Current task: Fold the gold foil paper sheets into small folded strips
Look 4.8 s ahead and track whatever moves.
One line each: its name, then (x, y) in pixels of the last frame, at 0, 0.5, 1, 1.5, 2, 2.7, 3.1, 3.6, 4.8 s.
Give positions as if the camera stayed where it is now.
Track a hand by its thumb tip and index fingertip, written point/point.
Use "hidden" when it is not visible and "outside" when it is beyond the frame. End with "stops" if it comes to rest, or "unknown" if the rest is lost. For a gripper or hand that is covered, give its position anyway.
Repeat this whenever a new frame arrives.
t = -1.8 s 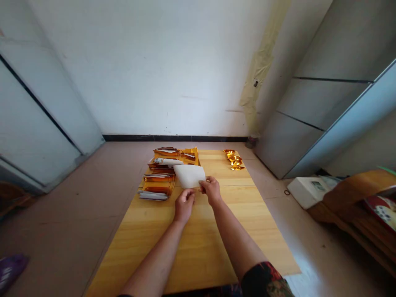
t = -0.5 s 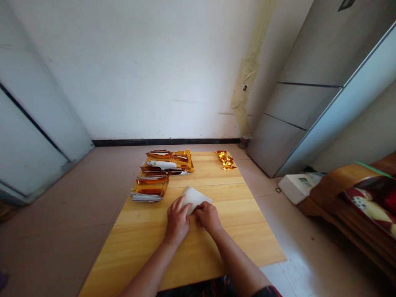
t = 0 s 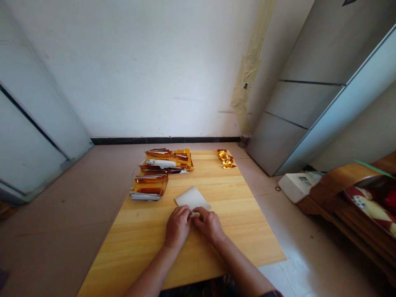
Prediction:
left hand: (186, 217)/(192, 215) (185, 218)/(189, 218) (184, 203)/(185, 205) (186, 201)/(184, 194) (185, 209)/(187, 205) stops
right hand: (198, 219)/(193, 213) (206, 216)/(199, 207) (202, 201)/(201, 196) (203, 199)/(206, 189) (203, 198)/(204, 198) (203, 197)/(204, 197) (203, 196)/(204, 198) (203, 196)/(204, 198) (195, 204)/(200, 189)

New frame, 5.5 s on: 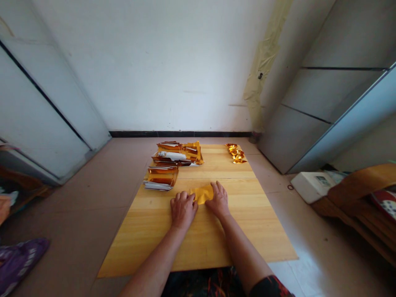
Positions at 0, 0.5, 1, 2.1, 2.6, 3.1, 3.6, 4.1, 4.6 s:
left hand: (195, 201)/(195, 196) (195, 201)/(195, 197) (195, 202)/(195, 196) (193, 203)/(194, 195) (188, 204)/(193, 195) (193, 203)/(193, 195) stops
right hand: (210, 200)/(212, 184) (221, 199)/(219, 183) (201, 201)/(207, 184) (206, 194)/(203, 192) (206, 196)/(204, 195) (202, 200)/(200, 198) (211, 197)/(206, 197) (212, 200)/(208, 198) (210, 202)/(209, 202)

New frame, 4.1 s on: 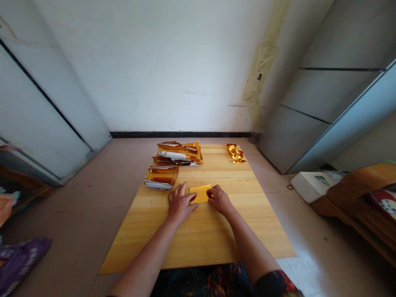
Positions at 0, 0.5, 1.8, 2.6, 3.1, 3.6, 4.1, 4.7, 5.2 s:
gold foil paper sheet with white back: (200, 194) (201, 194) (203, 194) (200, 194) (203, 200) stops
left hand: (195, 203)/(196, 195) (196, 202)/(196, 196) (196, 201)/(199, 200) (191, 194)/(192, 188) (194, 201)/(194, 194) (194, 201)/(195, 200) (194, 203)/(195, 203) (194, 205)/(195, 200) (198, 207)/(201, 207)
right hand: (212, 199)/(207, 197) (209, 201)/(209, 201) (210, 198)/(209, 200) (212, 192)/(213, 195) (214, 199)/(215, 201) (215, 200)/(216, 203) (214, 201)/(214, 200) (215, 201)/(214, 201) (212, 203)/(208, 205)

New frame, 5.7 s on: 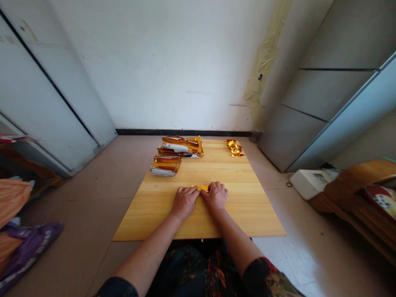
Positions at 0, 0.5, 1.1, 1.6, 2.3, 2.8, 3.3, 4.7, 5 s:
left hand: (195, 195)/(201, 192) (195, 195)/(201, 194) (195, 192)/(202, 192) (198, 191)/(201, 192) (198, 190)/(200, 190) (191, 190)/(199, 189) (187, 190)/(197, 189) (196, 188)/(203, 188) (196, 187)/(203, 188)
right hand: (204, 189)/(209, 190) (212, 190)/(210, 190) (217, 191)/(211, 191) (215, 189)/(211, 190) (211, 190)/(211, 190) (212, 190)/(211, 189) (217, 190)/(211, 189) (206, 191)/(204, 183) (202, 198)/(203, 184)

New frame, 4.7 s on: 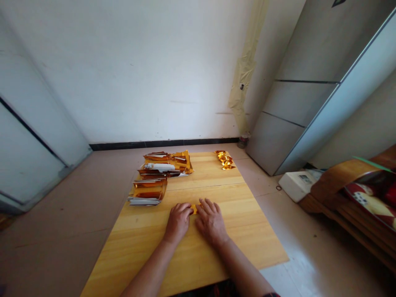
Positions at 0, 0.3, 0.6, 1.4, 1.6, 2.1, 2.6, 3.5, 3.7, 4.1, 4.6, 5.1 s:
left hand: (187, 214)/(194, 212) (187, 213)/(194, 213) (186, 214)/(194, 212) (188, 214)/(194, 203) (187, 213)/(194, 203) (186, 214)/(192, 210) (186, 211)/(187, 214) (187, 211)/(192, 209) (188, 211)/(193, 208) (189, 211)/(192, 211) (187, 214)/(193, 214) (188, 212)/(192, 211)
right hand: (198, 218)/(196, 207) (195, 227)/(195, 209) (206, 222)/(206, 208) (206, 211)/(204, 202) (207, 210)/(204, 206) (206, 208)/(205, 212) (206, 207)/(206, 212) (206, 207)/(206, 212) (206, 207)/(206, 212) (200, 212)/(196, 211) (207, 210)/(203, 210) (206, 206)/(205, 208)

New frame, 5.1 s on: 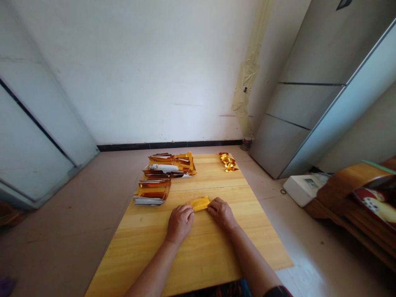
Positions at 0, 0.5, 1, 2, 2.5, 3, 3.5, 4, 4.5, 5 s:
left hand: (191, 213)/(195, 212) (190, 208)/(190, 213) (189, 208)/(188, 212) (192, 213)/(194, 214) (190, 222)/(196, 216) (190, 222)/(195, 217) (189, 222)/(195, 216) (186, 223)/(192, 216) (188, 223)/(194, 215) (189, 224)/(195, 214)
right hand: (209, 207)/(207, 210) (210, 204)/(211, 207) (209, 205)/(211, 206) (209, 204)/(209, 204) (207, 207)/(207, 208) (204, 211)/(207, 208) (214, 208)/(208, 207) (210, 205)/(210, 200) (200, 209)/(206, 194) (214, 206)/(219, 192)

